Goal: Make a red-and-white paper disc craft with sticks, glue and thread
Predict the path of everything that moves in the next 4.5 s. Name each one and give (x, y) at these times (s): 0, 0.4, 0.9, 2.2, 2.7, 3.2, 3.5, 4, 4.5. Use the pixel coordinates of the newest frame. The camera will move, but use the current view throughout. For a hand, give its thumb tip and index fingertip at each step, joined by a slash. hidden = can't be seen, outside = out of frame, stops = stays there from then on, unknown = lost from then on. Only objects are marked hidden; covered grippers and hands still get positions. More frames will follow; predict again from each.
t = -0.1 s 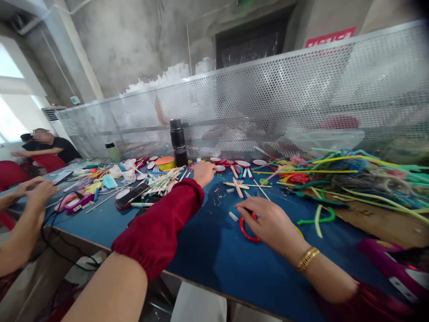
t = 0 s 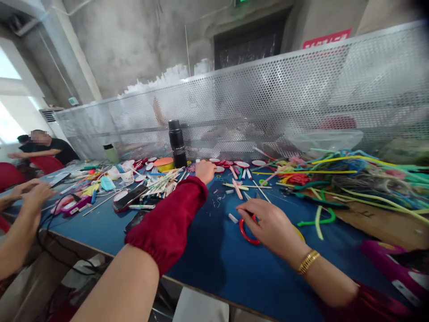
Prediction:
red-and-white paper disc: (219, 169) (218, 169) (227, 199) (214, 224) (228, 204) (237, 196) (232, 204) (231, 207) (223, 209)
bunch of colorful threads: (191, 168) (191, 168) (191, 168) hidden (208, 202) (208, 207) (210, 216) stops
left hand: (215, 170)/(217, 170) (216, 171)/(215, 173) (221, 209)/(223, 211) unknown
right hand: (240, 208)/(236, 212) (241, 208)/(237, 211) (241, 199)/(238, 193) (216, 215)/(205, 209) (231, 199)/(224, 193) (238, 192)/(234, 187) (234, 200)/(229, 195) (231, 203)/(228, 200) (222, 206)/(226, 205)

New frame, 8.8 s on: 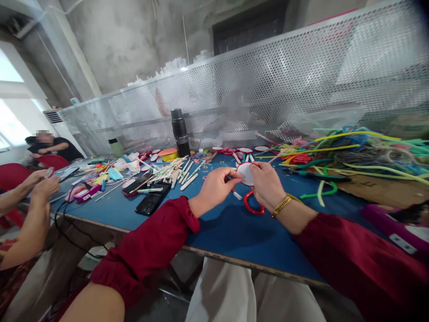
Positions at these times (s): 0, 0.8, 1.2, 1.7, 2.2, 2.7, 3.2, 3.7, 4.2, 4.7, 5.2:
red-and-white paper disc: (247, 174) (247, 173) (237, 180) (234, 171) (228, 178) (227, 179) (231, 176) (230, 178) (234, 182) stops
left hand: (242, 180)/(240, 179) (242, 187)/(244, 188) (235, 173)/(233, 167) (234, 174)/(236, 167) (230, 171)/(228, 173) (231, 175)/(228, 176) (231, 177)/(227, 179) (231, 181)/(226, 182) (232, 179)/(232, 178) (233, 179)/(234, 178) (234, 180)/(233, 184)
right hand: (246, 164)/(247, 165) (251, 162)/(252, 163) (237, 169)/(240, 169) (237, 171)/(236, 171) (231, 173)/(233, 171) (229, 174)/(232, 172) (230, 173)/(233, 172) (230, 173)/(231, 173) (231, 174)/(234, 173) (237, 174)/(231, 172) (239, 173)/(231, 172)

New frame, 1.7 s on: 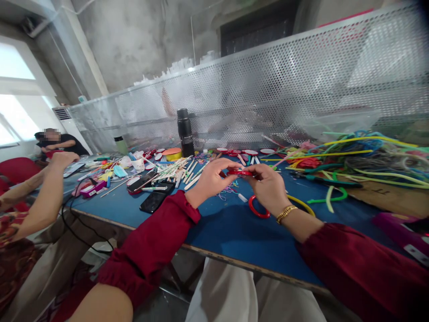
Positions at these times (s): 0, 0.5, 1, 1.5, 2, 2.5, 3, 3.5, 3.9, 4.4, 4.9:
red-and-white paper disc: (240, 173) (233, 179) (233, 181) (236, 178) (236, 179) (240, 184) (239, 185) (242, 185) (238, 181) (235, 182) (230, 184)
left hand: (239, 176)/(242, 168) (236, 173)/(234, 175) (236, 177)/(234, 177) (236, 178)/(232, 180) (236, 182)/(231, 184) (238, 180)/(238, 180) (238, 180)/(240, 179) (239, 182)/(239, 186) (235, 176)/(233, 178) (236, 178)/(234, 176) (237, 171)/(231, 172)
right hand: (243, 172)/(242, 173) (237, 174)/(238, 173) (235, 176)/(237, 174) (236, 175)/(238, 174) (235, 175)/(237, 175) (237, 175)/(239, 175) (243, 176)/(237, 173) (245, 175)/(236, 173) (242, 173)/(236, 173) (241, 174)/(234, 174) (237, 179)/(232, 180)

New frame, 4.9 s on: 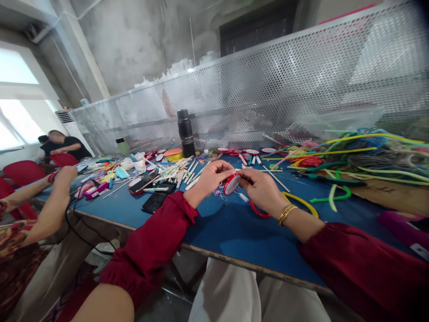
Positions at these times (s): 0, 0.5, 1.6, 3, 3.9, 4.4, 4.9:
red-and-white paper disc: (231, 184) (232, 181) (243, 172) (236, 180) (243, 174) stops
left hand: (238, 171)/(233, 172) (232, 170)/(229, 170) (243, 180)/(237, 185) (234, 169)/(232, 170) (241, 186)/(243, 164) (241, 187)/(246, 169) (241, 188)/(245, 168)
right hand: (239, 179)/(234, 180) (238, 181)/(236, 180) (242, 168)/(249, 172) (239, 177)/(240, 178) (245, 172)/(245, 167) stops

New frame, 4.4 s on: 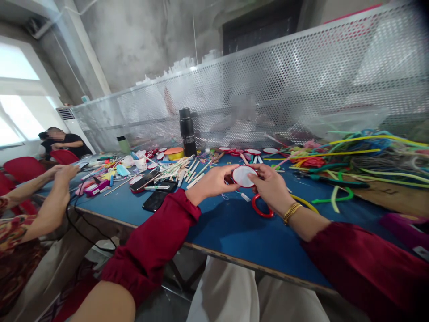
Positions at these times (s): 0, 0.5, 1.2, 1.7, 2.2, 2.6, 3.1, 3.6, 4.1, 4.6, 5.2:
left hand: (242, 187)/(247, 168) (243, 187)/(247, 168) (242, 186)/(247, 169) (241, 179)/(241, 164) (227, 167)/(227, 170) (218, 180)/(217, 181) (217, 182)/(217, 182) (220, 177)/(224, 177) stops

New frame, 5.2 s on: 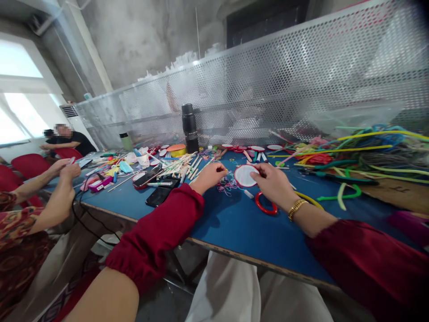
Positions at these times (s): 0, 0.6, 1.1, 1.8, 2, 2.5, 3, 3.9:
red-and-white paper disc: (246, 175) (244, 186) (244, 190) (247, 187) (247, 188) (246, 187) (249, 182) (245, 187)
left hand: (227, 174)/(226, 175) (234, 173)/(232, 175) (237, 180)/(235, 181) (244, 174)/(234, 176) (242, 171)/(234, 173) (239, 178)/(240, 180) (236, 167)/(231, 170) (239, 175)/(234, 178)
right hand: (252, 172)/(250, 172) (244, 177)/(242, 176) (240, 180)/(237, 177) (243, 177)/(242, 178) (244, 178)/(242, 179) (242, 177)/(238, 175) (248, 172)/(246, 173) (243, 179)/(238, 171)

